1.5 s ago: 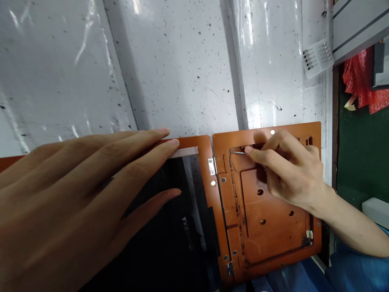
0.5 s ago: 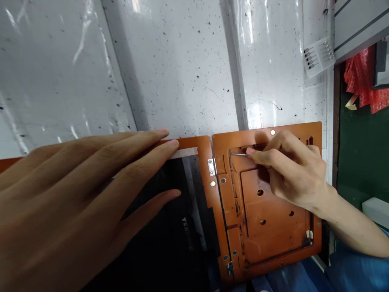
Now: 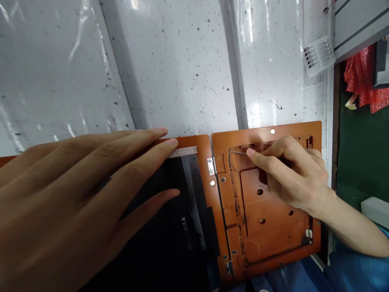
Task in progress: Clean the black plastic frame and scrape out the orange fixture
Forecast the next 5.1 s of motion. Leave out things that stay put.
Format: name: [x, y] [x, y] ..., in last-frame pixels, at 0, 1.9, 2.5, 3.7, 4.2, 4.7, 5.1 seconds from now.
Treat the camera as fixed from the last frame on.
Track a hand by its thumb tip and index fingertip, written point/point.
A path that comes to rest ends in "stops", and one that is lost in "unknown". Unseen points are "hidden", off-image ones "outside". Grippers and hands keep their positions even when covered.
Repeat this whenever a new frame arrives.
right hand: [263, 153]/[255, 154] [261, 154]/[256, 158] [262, 154]/[255, 159] [262, 156]/[256, 163] stops

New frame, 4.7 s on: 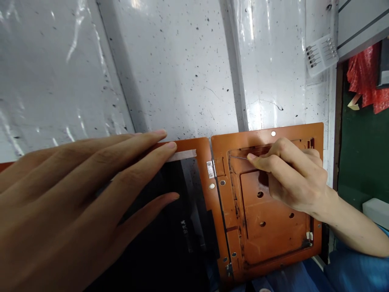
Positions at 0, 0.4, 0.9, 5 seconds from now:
left hand: [168, 202]/[168, 162] [174, 199]/[174, 165] [160, 195]/[171, 149] unknown
right hand: [261, 157]/[257, 164] [260, 159]/[259, 166] [262, 156]/[259, 167] [249, 154]/[249, 160]

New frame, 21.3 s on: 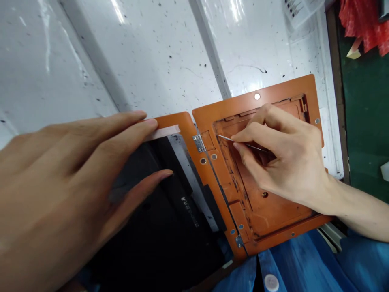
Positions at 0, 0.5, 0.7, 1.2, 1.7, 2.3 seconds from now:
left hand: [172, 185]/[163, 143] [170, 185]/[163, 143] [170, 185]/[162, 144] [167, 186]/[155, 134] [165, 185]/[156, 139] [169, 187]/[159, 145]

